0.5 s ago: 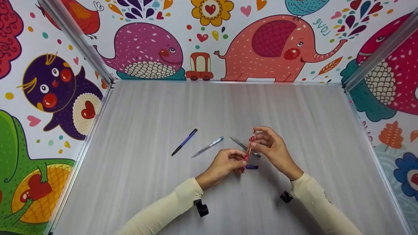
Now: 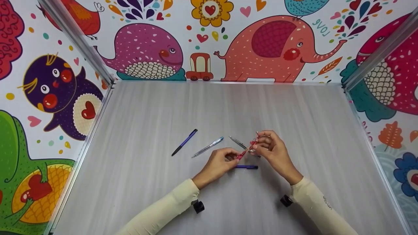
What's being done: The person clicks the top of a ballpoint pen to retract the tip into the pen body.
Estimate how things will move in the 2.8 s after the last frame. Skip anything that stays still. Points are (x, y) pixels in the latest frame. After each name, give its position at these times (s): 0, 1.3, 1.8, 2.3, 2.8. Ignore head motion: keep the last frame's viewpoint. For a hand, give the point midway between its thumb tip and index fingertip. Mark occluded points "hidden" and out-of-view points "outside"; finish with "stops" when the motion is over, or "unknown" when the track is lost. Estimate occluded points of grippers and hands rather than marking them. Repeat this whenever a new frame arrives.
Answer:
dark pink ballpoint pen: (247, 150) (228, 158) (220, 163) (212, 166) (209, 169)
left hand: (240, 162) (218, 160) (210, 163) (202, 166) (198, 167)
right hand: (255, 144) (237, 166) (229, 172) (221, 175) (216, 175)

